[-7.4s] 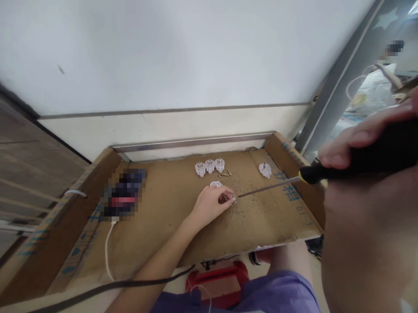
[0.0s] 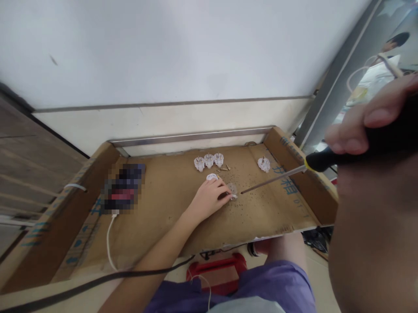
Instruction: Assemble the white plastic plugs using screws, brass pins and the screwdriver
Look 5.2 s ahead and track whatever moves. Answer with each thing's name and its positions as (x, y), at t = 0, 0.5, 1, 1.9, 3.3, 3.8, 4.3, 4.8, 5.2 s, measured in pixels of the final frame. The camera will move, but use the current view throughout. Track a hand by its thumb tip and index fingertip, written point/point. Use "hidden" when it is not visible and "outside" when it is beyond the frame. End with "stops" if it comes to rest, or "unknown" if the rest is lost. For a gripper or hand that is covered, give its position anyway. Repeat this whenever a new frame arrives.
black and yellow screwdriver: hidden hidden (283, 167) (278, 166) (264, 161) (268, 156) (263, 159) stops
left hand: (232, 195)/(230, 196) (232, 194)/(230, 195) (231, 194)/(230, 194) (232, 194)/(232, 194) (232, 196)/(238, 191) (232, 196)/(235, 190) stops

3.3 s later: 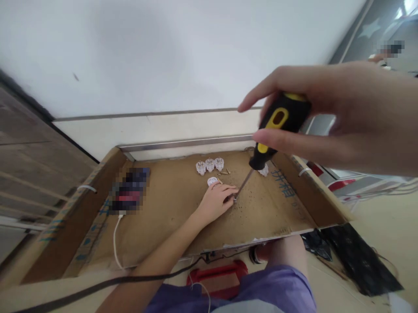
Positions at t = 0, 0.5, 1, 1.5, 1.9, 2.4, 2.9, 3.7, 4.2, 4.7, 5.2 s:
black and yellow screwdriver: (255, 163) (258, 159) (254, 161) (255, 161) (256, 161) (259, 167) (255, 168) (257, 165) (257, 171) (261, 165) (279, 168)
right hand: (255, 137)/(254, 115) (251, 140)/(269, 121) (269, 139)/(273, 118) unknown

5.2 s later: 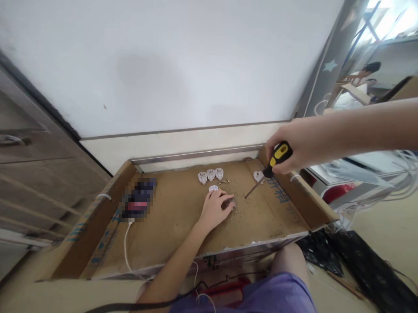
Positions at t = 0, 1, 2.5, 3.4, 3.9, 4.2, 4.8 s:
black and yellow screwdriver: (266, 173) (275, 169) (288, 202) (260, 193) stops
translucent plug housing: (231, 204) (229, 202) (228, 201) (227, 185) (232, 177) (231, 179) (224, 183)
left hand: (232, 203)/(234, 197) (229, 203)/(229, 196) (215, 190)/(218, 186) (210, 191)/(213, 186) (219, 187)/(220, 185) (216, 184)/(217, 184) (215, 184)/(218, 183)
right hand: (275, 172)/(275, 157) (286, 127)/(298, 140) (315, 222)/(320, 212) (224, 190)/(227, 180) (231, 182)/(234, 168) (229, 183)/(233, 169) (223, 187)/(223, 178)

